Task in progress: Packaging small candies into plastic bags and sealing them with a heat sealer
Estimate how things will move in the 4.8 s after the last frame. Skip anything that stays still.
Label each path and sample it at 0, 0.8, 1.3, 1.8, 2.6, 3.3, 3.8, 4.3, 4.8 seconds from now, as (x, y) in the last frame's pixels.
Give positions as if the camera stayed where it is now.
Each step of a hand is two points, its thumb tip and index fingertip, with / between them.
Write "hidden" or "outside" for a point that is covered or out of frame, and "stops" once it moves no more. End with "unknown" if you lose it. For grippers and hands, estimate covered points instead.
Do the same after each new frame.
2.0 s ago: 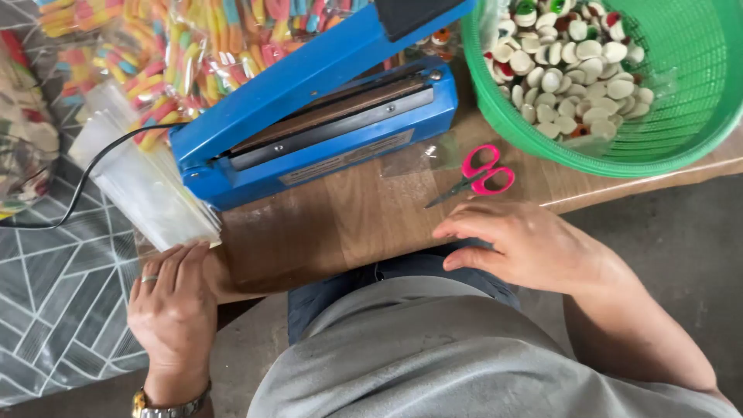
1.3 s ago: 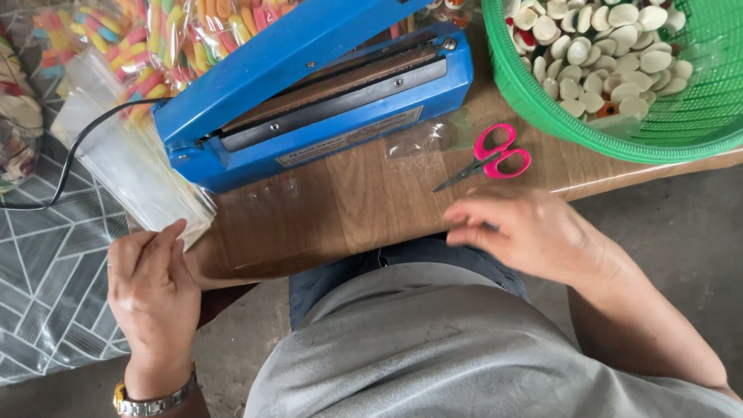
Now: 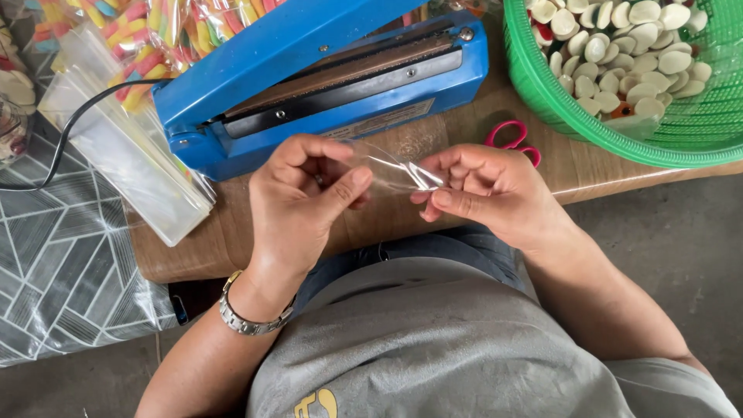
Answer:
small clear plastic bag: (397, 173) (407, 156) (402, 145) (397, 174) (395, 169) (394, 168) (391, 164) (382, 162) (376, 158)
left hand: (368, 174)/(349, 159) (367, 177)/(343, 138) (361, 176)/(319, 129) (364, 179)/(363, 193) (380, 190)/(380, 175) (371, 179)/(375, 177) (369, 179)/(383, 172) (391, 192)/(384, 195) (388, 191)/(379, 194)
right hand: (435, 201)/(420, 170) (441, 151)/(439, 163) (456, 136)/(460, 151) (435, 155)/(441, 161) (424, 161)/(436, 171) (409, 152)/(418, 153) (399, 124)/(414, 133) (392, 132)/(412, 139) (382, 143)/(399, 151)

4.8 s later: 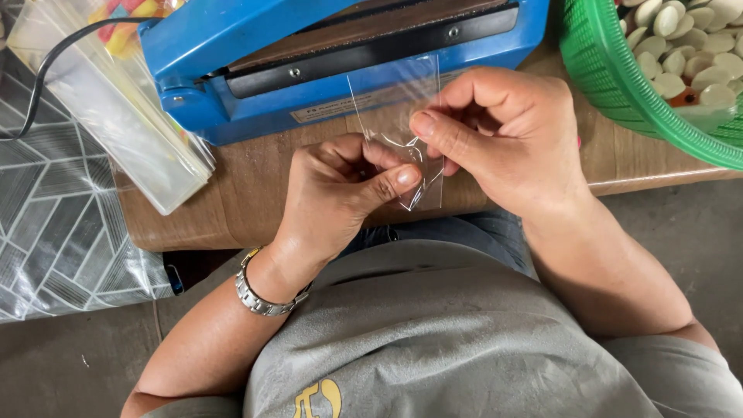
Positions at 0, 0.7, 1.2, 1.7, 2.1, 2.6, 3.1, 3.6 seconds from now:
small clear plastic bag: (402, 132) (428, 167) (429, 180) (432, 176) (424, 173) (420, 182) (420, 187) (415, 201)
green and white eyeball candy: hidden hidden hidden (524, 115) (481, 140) (470, 150) (448, 169) (426, 183)
left hand: (414, 173)/(403, 175) (404, 167)/(404, 167) (419, 189)/(409, 182) (425, 186)/(418, 171) (417, 184)/(415, 175) (424, 190)/(419, 166) (422, 192)/(420, 162) (426, 209)/(427, 173)
right hand: (413, 116)/(431, 127) (444, 178)/(453, 163) (682, 33)/(665, 7) (543, 118)/(547, 82) (496, 138)/(474, 109) (483, 150)/(481, 122) (460, 174)/(461, 147) (438, 190)/(434, 178)

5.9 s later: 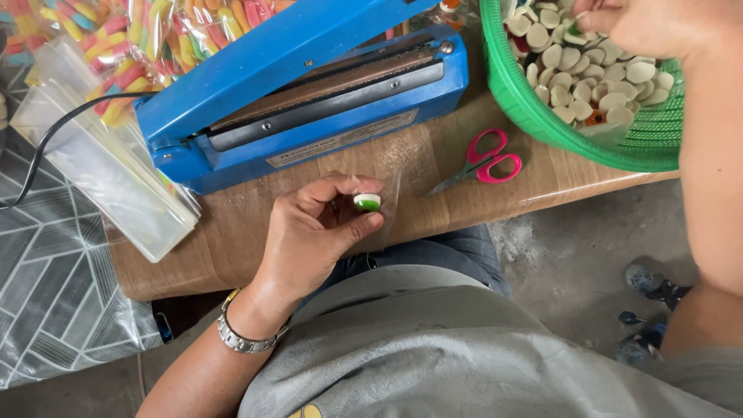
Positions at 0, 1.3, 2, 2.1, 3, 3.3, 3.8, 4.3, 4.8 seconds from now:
small clear plastic bag: (374, 209) (401, 221) (394, 239) (392, 239) (393, 221) (375, 207) stops
green and white eyeball candy: (367, 202) (392, 215) (394, 222) (392, 220) (383, 214) (371, 202) stops
green and white eyeball candy: hidden (504, 155) (404, 197) (403, 196) (395, 182) (386, 172) (385, 171) (400, 171) (392, 183)
green and white eyeball candy: hidden (539, 145) (424, 190) (422, 191) (417, 174) (408, 169) (408, 174) (426, 159) (412, 174)
left hand: (380, 219)/(375, 190) (400, 234)/(406, 197) (402, 241)/(397, 186) (401, 238)/(397, 180) (394, 224)/(391, 184) (381, 210)/(376, 175) (381, 211)/(371, 170) (380, 220)/(351, 152) (375, 215)/(361, 150)
right hand: (586, 19)/(580, 26) (516, 164)/(509, 128) (411, 212)/(394, 173) (411, 212)/(400, 171) (381, 203)/(423, 174) (369, 189)/(422, 170) (371, 187)/(409, 169) (406, 181)/(400, 154) (400, 187)/(385, 165)

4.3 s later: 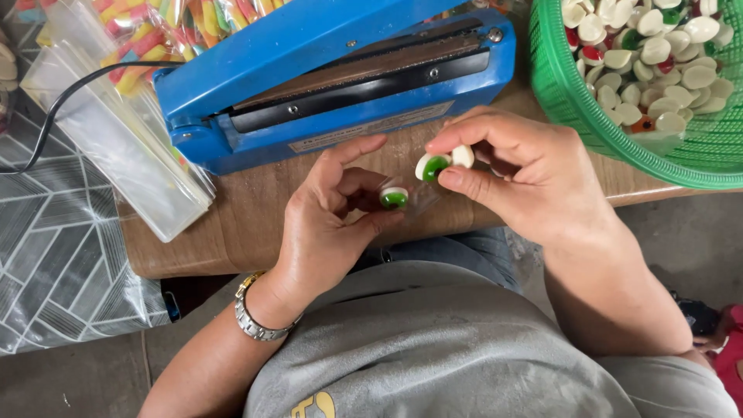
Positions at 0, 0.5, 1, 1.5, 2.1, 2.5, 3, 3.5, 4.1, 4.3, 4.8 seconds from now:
small clear plastic bag: (404, 202) (399, 199) (393, 197) (380, 200) (372, 201) (377, 198) (383, 200) (377, 201) (400, 208) (400, 204) (388, 200)
green and white eyeball candy: (432, 167) (422, 179) (408, 186) (395, 192) (381, 185) (380, 188) (379, 188) (377, 188) (398, 184) (402, 192) (390, 191)
green and white eyeball candy: (462, 157) (445, 172) (427, 199) (424, 205) (444, 171) (418, 203) (414, 193) (425, 190) (441, 177) (439, 182) (443, 174)
left hand: (403, 217)/(379, 142) (397, 211)/(391, 141) (410, 205)/(398, 169) (408, 214)/(400, 177) (388, 206)/(379, 179) (394, 206)/(386, 176) (387, 174)/(390, 182) (391, 195)/(366, 136) (402, 203)/(408, 178) (400, 200)/(408, 175) (400, 204)/(400, 157)
right hand: (437, 178)/(433, 148) (430, 184)/(417, 160) (420, 194)/(400, 185) (405, 221)/(404, 193) (425, 189)/(423, 155) (404, 217)/(399, 185) (402, 201)/(409, 196) (402, 202)/(392, 178) (411, 184)/(404, 167) (410, 189)/(406, 177) (401, 190)/(393, 177)

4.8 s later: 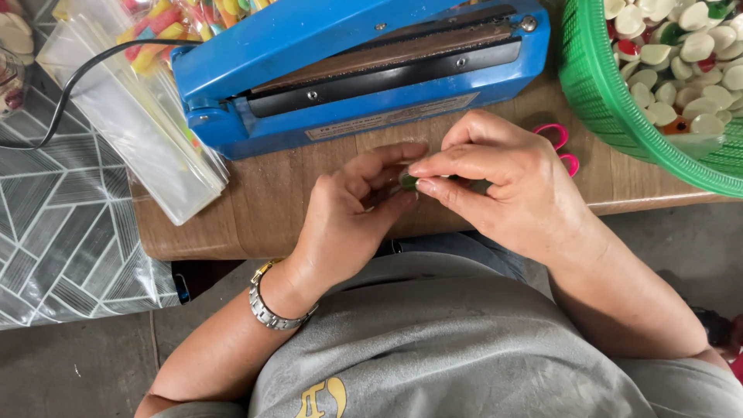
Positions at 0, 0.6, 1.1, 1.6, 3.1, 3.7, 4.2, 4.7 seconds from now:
small clear plastic bag: (406, 192) (408, 187) (406, 196) (393, 187) (400, 207) (395, 217) (404, 218) (391, 197)
green and white eyeball candy: (466, 166) (473, 156) (427, 169) (413, 176) (402, 191) (398, 193) (403, 192) (392, 190)
left hand: (418, 196)/(420, 147) (419, 204)/(405, 138) (430, 212)/(415, 145) (421, 197)/(410, 152) (417, 215)/(415, 205) (390, 213)/(405, 173) (412, 223)/(406, 224) (407, 219)/(388, 167)
right hand: (421, 181)/(413, 167) (442, 191)/(450, 144) (420, 181)/(436, 163) (419, 173)/(413, 165) (404, 187)/(406, 185) (412, 180)/(423, 187) (422, 171)/(431, 185) (410, 184)/(421, 190)

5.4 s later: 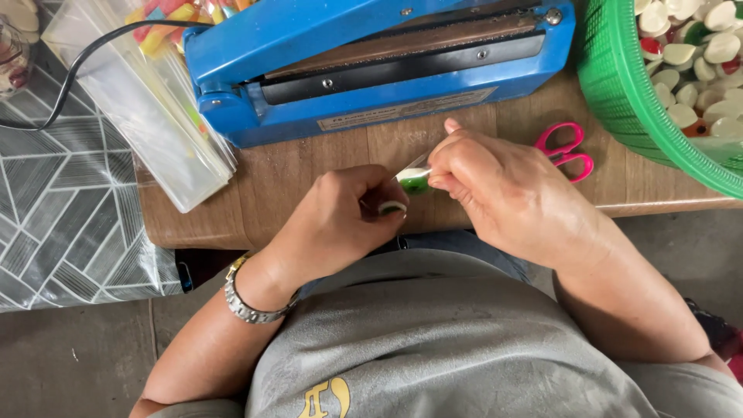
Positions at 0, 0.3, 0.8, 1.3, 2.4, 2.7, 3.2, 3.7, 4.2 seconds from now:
small clear plastic bag: (405, 189) (402, 189) (398, 190) (396, 194) (390, 200) (398, 184) (407, 182) (406, 187) (404, 189)
green and white eyeball candy: (392, 209) (379, 202) hidden hidden (374, 221) hidden hidden hidden hidden
green and white eyeball candy: hidden hidden hidden hidden (403, 193) (397, 187) (405, 190) (400, 199) (398, 217)
green and white eyeball candy: (413, 180) (406, 182) (399, 184) (398, 188) (406, 168) (412, 171) (420, 174) (411, 178) (406, 188)
left hand: (396, 216)/(402, 213) (404, 208)/(395, 213) (400, 214)/(389, 211) (402, 200)/(392, 212) (402, 181)/(420, 165) (412, 197)/(413, 162) (419, 214)/(418, 187) (417, 218)/(425, 193) (410, 205)/(403, 174)
right hand: (440, 170)/(449, 179) (427, 178)/(440, 187) (427, 180)/(436, 189) (407, 193)/(406, 174) (413, 171)/(415, 155) (412, 171)/(414, 157) (419, 172)/(419, 160) (409, 172)/(414, 165) (407, 175)/(415, 158)

